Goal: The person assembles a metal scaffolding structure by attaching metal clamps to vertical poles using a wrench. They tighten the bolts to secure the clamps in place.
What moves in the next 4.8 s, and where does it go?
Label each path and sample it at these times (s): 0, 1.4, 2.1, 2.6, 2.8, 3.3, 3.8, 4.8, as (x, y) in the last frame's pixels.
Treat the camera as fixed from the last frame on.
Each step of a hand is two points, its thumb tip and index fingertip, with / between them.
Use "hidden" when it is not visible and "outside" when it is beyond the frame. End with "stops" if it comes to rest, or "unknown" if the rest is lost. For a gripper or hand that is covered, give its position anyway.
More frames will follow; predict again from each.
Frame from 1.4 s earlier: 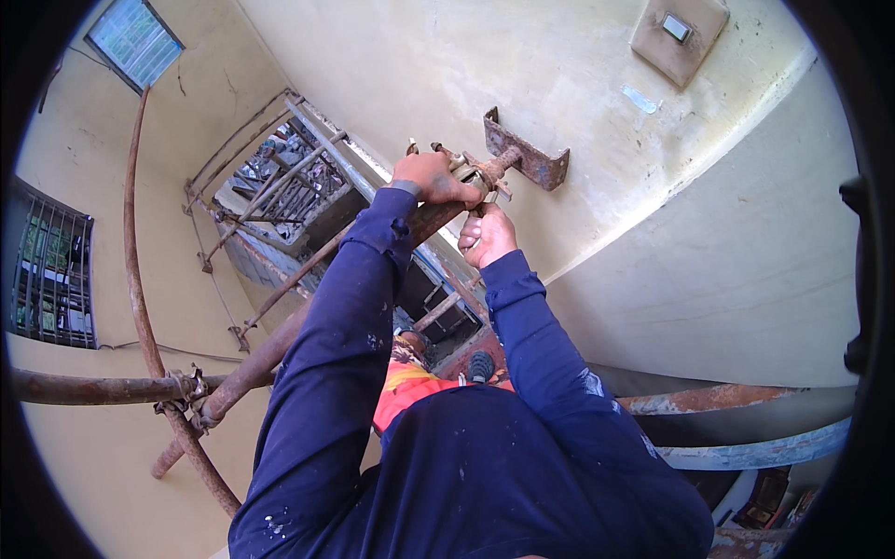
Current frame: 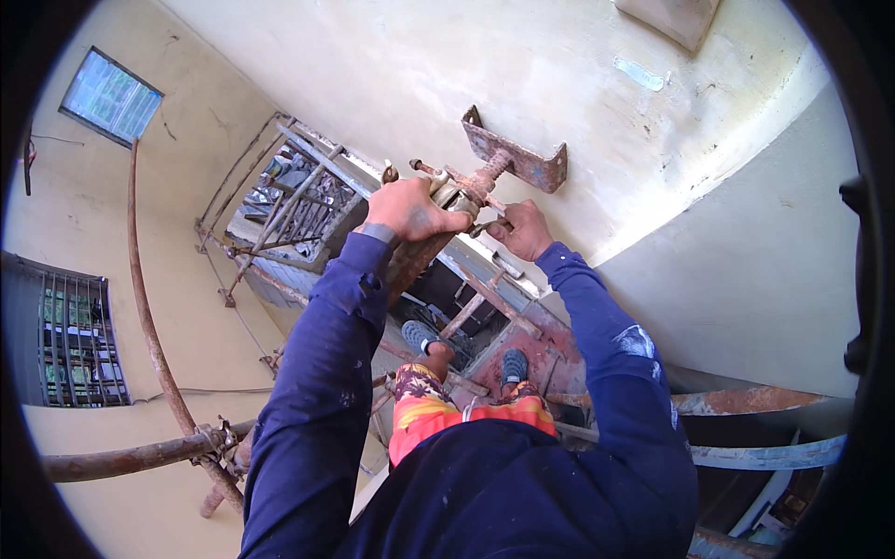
silver combination wrench: (496, 225) (471, 282) (505, 217) (468, 259) (453, 275) (515, 249) (513, 214) (465, 260)
left hand: (464, 223)/(423, 203) (469, 221)/(431, 205) (466, 220)/(427, 202) (471, 225)/(433, 209) (473, 223)/(435, 210) (473, 221)/(439, 203) stops
right hand: (485, 229)/(508, 226) (484, 265)/(474, 296) (492, 222)/(520, 219) (484, 231)/(488, 241) (475, 245)/(460, 280) (514, 241)/(513, 262) (501, 222)/(528, 220) (477, 243)/(461, 260)

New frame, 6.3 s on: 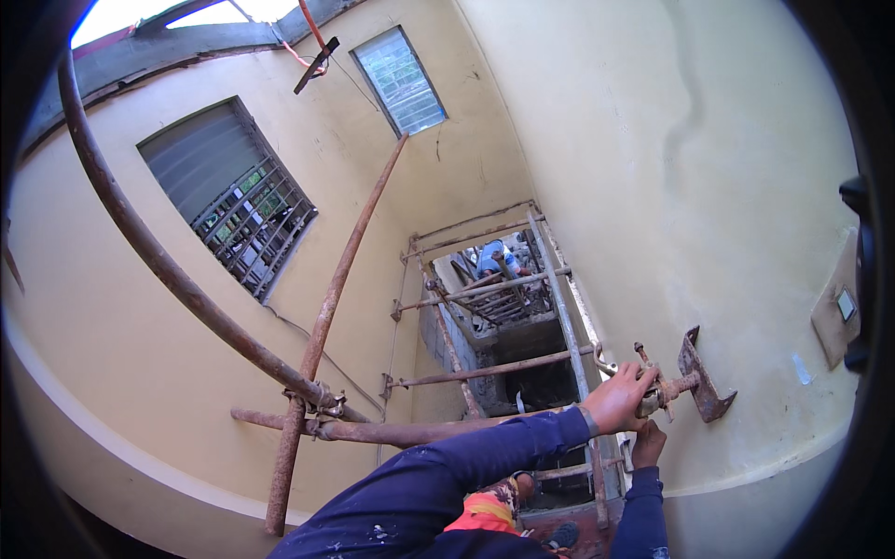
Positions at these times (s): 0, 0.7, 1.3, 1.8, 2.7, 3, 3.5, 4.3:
silver combination wrench: hidden hidden (655, 453) (669, 425) hidden hidden (654, 441) (664, 448)
left hand: (641, 421)/(654, 367) (646, 423)/(656, 369) (654, 419)/(658, 368) (644, 427)/(657, 366) (643, 425)/(654, 374) (647, 422)/(656, 369) (659, 420)/(660, 369) (639, 418)/(653, 372)
right hand: (643, 422)/(638, 428) (616, 434)/(593, 430) (658, 450)/(641, 466) (662, 425)/(679, 436) (636, 427)/(633, 430) (629, 431)/(606, 450) (651, 438)/(652, 451) (657, 443)/(664, 456)

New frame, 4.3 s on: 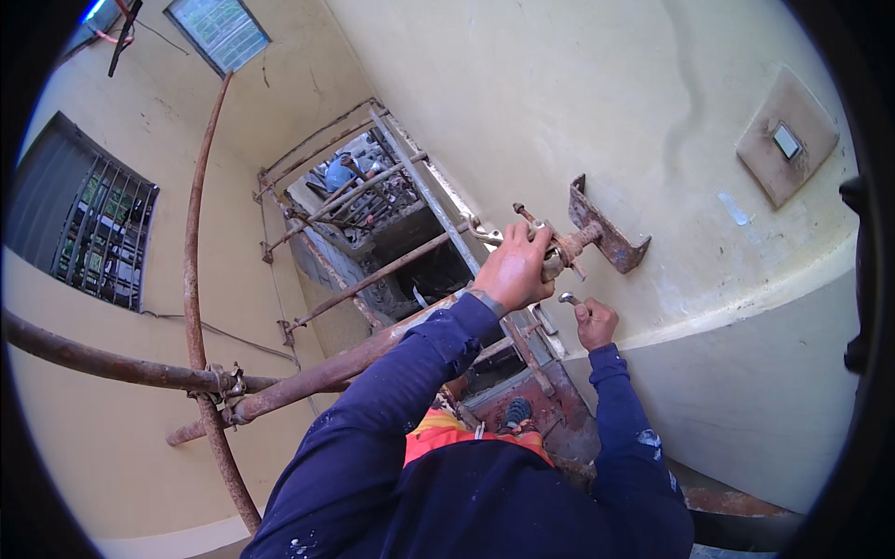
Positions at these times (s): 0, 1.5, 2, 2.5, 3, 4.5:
silver combination wrench: (582, 307) hidden hidden (524, 306) (568, 381) (553, 402)
left hand: (545, 283)/(545, 231) (552, 292)/(551, 236) (568, 281)/(555, 233) (544, 228)/(530, 218) (546, 213)/(532, 229) (336, 361)/(322, 347)
right hand: (573, 305)/(585, 316) (539, 300)/(533, 306) (503, 299)/(534, 290) (523, 301)/(506, 323) (555, 377)/(550, 394) (550, 415)/(559, 415)

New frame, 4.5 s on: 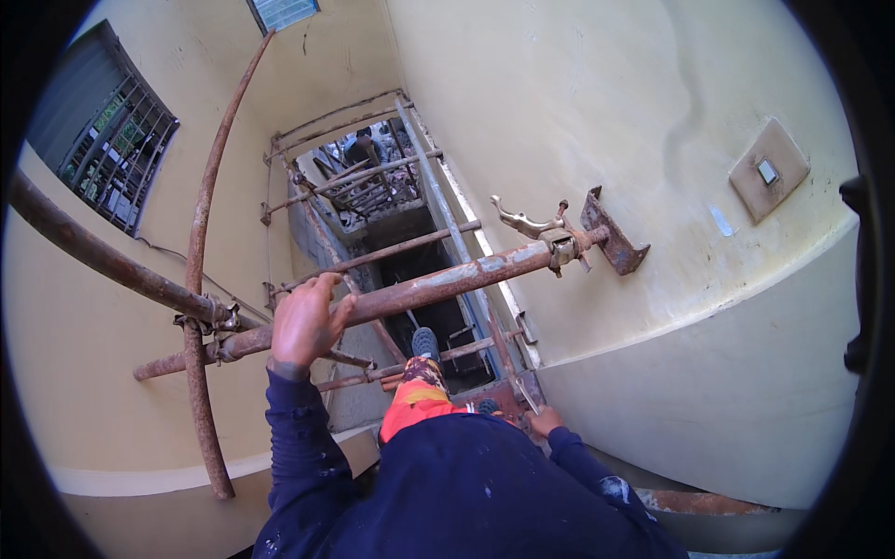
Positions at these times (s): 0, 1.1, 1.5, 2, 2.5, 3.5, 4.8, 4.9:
silver combination wrench: (531, 402) (548, 413) (539, 399) (609, 357) (621, 355) (785, 471) (374, 339) (358, 346)
left hand: (360, 300)/(347, 287) (331, 270)/(323, 273) (308, 278)/(303, 285) (305, 278)/(301, 285) (302, 278)/(298, 285) (292, 273)/(287, 281) (378, 327)/(401, 320) (332, 323)/(364, 325)
right hand: (527, 413)/(535, 416) (544, 423)/(547, 430) (535, 407)/(540, 414) (605, 343)/(580, 365) (612, 332)/(588, 336) (762, 524)/outside (413, 363)/(402, 338) (385, 372)/(372, 345)

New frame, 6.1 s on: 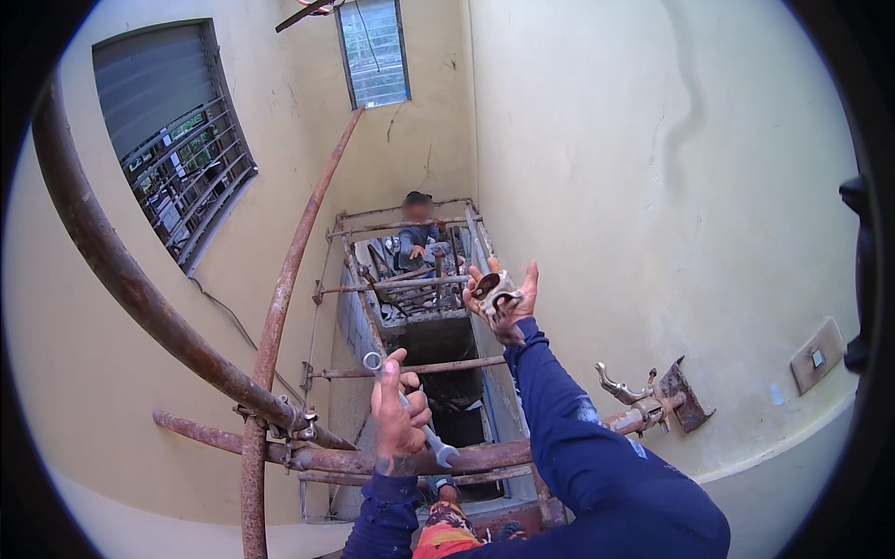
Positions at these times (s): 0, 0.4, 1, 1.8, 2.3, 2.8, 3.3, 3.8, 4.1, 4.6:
silver combination wrench: (410, 409) (543, 480) (542, 535) (430, 538) (479, 548) (388, 540) (370, 529) (416, 500) (443, 486) (432, 485)
rusty swivel scaffold clamp: (496, 295) (619, 478) (590, 548) (470, 527) (499, 515) (421, 543) (397, 529) (441, 503) (466, 487) (445, 472)
left hand: (384, 362)/(404, 353) (572, 480)/(586, 452) (582, 534)/(571, 542) (448, 512)/(473, 509) (476, 509)/(496, 506) (408, 528)/(410, 537) (387, 517)/(389, 525) (434, 490)/(439, 494) (458, 479)/(461, 484) (438, 467)/(444, 469)
right hand: (534, 263)/(491, 258) (661, 375)/(646, 400) (601, 511)/(582, 507) (526, 542)/(502, 532) (531, 540)/(519, 534) outside outside (508, 537)/(508, 539) (546, 496)/(550, 497) (530, 505)/(540, 499)

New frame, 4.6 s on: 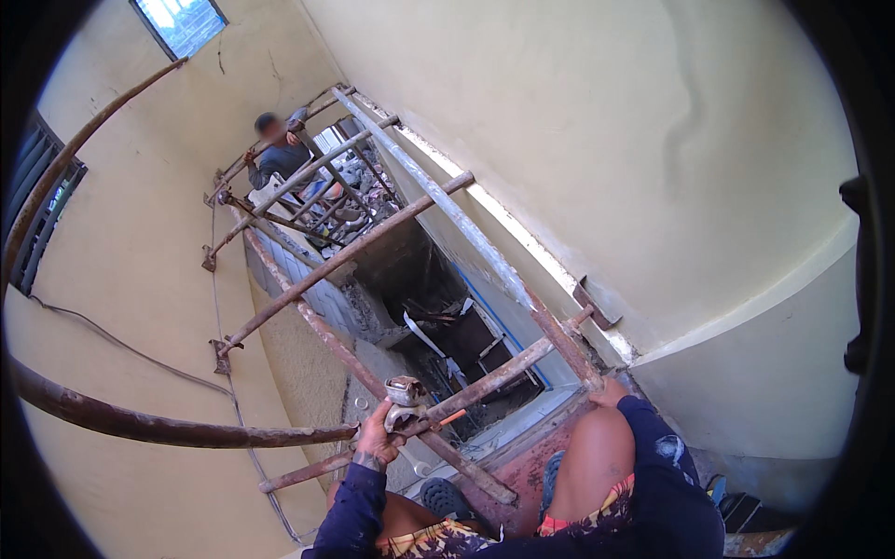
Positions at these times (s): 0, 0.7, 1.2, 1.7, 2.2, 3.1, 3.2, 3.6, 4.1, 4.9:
silver combination wrench: (392, 436) (467, 405) (460, 404) (457, 415) (457, 417) (460, 428) (463, 424) (474, 420) (502, 384) (520, 368)
rusty swivel scaffold clamp: (406, 404) (473, 365) (454, 367) (453, 377) (452, 380) (463, 387) (468, 381) (483, 366) (525, 318) (511, 312)
left hand: (386, 399)/(402, 399) (457, 358)/(474, 366) (447, 361)/(466, 361) (419, 367)/(463, 364) (422, 364)/(467, 363) (434, 374)/(470, 384) (444, 372)/(473, 383) (478, 372)/(488, 378) (530, 348)/(533, 343) (529, 322)/(526, 327)
right hand: (582, 401)/(592, 384) (565, 394)/(566, 394) (490, 374)/(483, 390) (495, 373)/(494, 386) (495, 371)/(495, 381) (490, 408)/(494, 410) (495, 401)/(499, 403) (506, 378)/(515, 378) (553, 320)/(555, 327) (526, 300)/(529, 304)

